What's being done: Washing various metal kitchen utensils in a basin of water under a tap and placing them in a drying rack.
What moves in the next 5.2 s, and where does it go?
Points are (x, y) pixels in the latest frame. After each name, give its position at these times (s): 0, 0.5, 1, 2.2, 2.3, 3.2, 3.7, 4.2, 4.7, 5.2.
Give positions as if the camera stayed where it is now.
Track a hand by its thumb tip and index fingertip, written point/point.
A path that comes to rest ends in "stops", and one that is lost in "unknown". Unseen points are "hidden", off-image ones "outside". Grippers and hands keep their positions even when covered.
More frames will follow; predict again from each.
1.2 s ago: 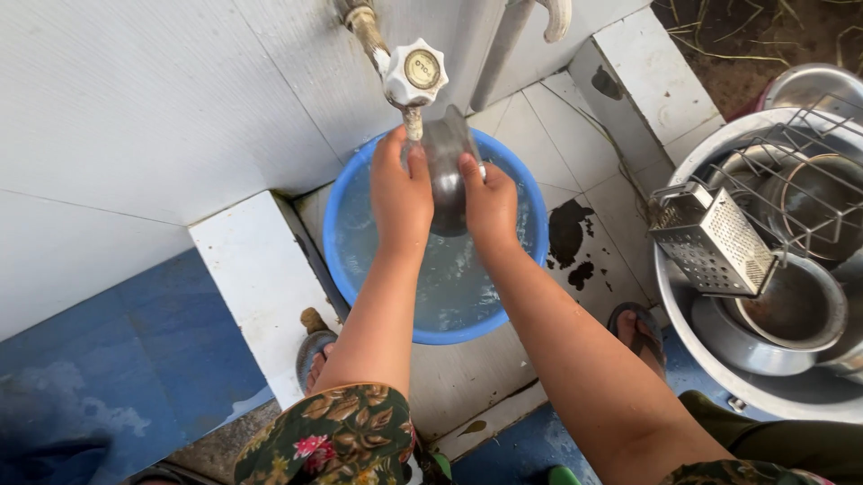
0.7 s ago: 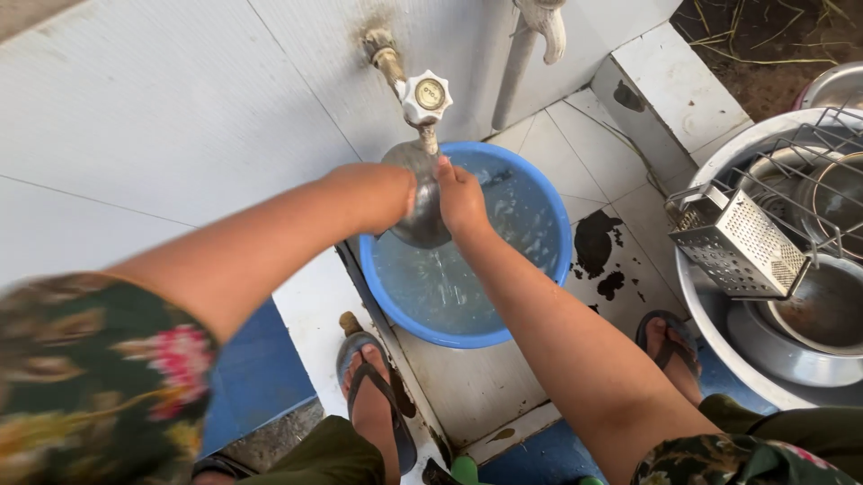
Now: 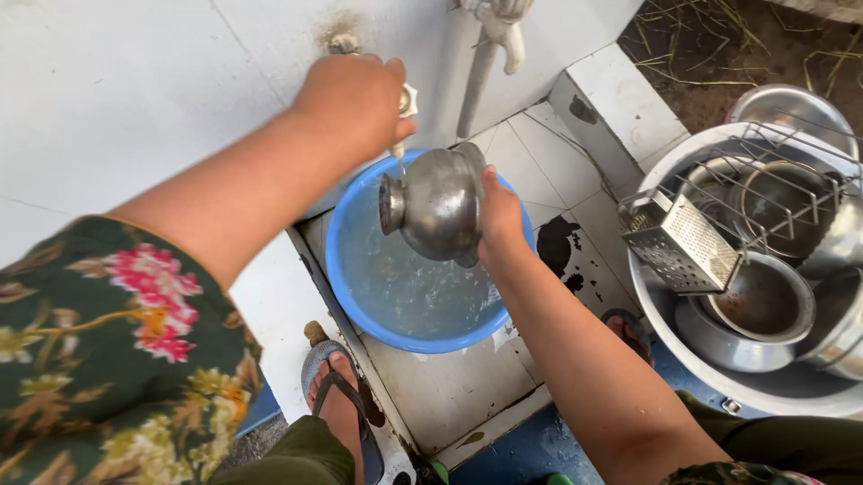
steel footed bowl: (437, 205) (486, 186) (698, 121) (754, 248) (759, 252) (786, 275) outside (837, 278) (822, 306) (822, 306)
white star-shaped tap knob: (401, 101) (419, 92) (448, 79) stops
left hand: (416, 126)/(380, 87) (397, 118)/(371, 77) (631, 107)/(662, 11) (586, 208)/(600, 161) (584, 206)/(600, 160) (559, 205)/(579, 158) (557, 205)/(576, 161) (551, 207)/(567, 162) (550, 205)/(564, 161) (544, 210)/(549, 169)
right hand: (492, 168)/(475, 179) (547, 195)/(521, 183) (713, 196)/(694, 158) (715, 287)/(707, 264) (703, 277)/(697, 262) (675, 261)/(682, 271) (742, 237)/(741, 262) (723, 227)/(727, 243) (694, 221)/(692, 222) (684, 177)/(680, 176)

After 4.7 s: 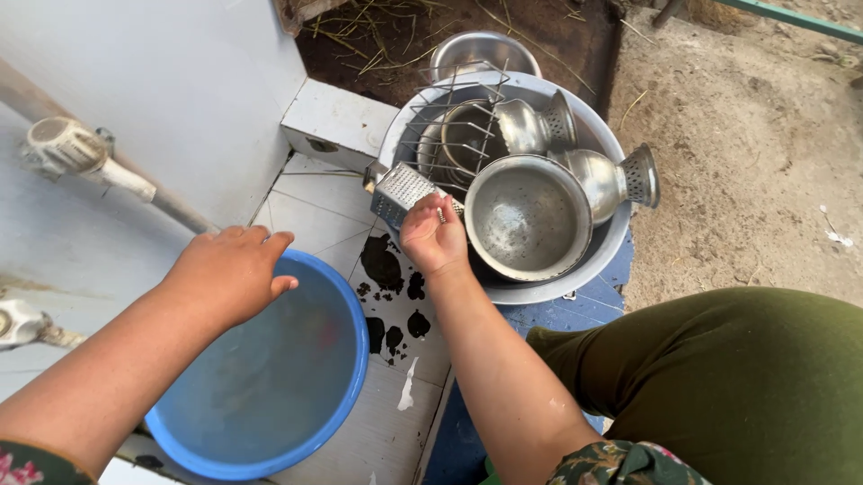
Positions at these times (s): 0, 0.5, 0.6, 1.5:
left hand: (290, 285)/(282, 236) (288, 292)/(275, 251) (285, 297)/(271, 257) (114, 289)/(109, 266)
right hand: (449, 192)/(442, 198) (402, 173)/(393, 178) (388, 177)/(378, 183) (135, 296)/(160, 305)

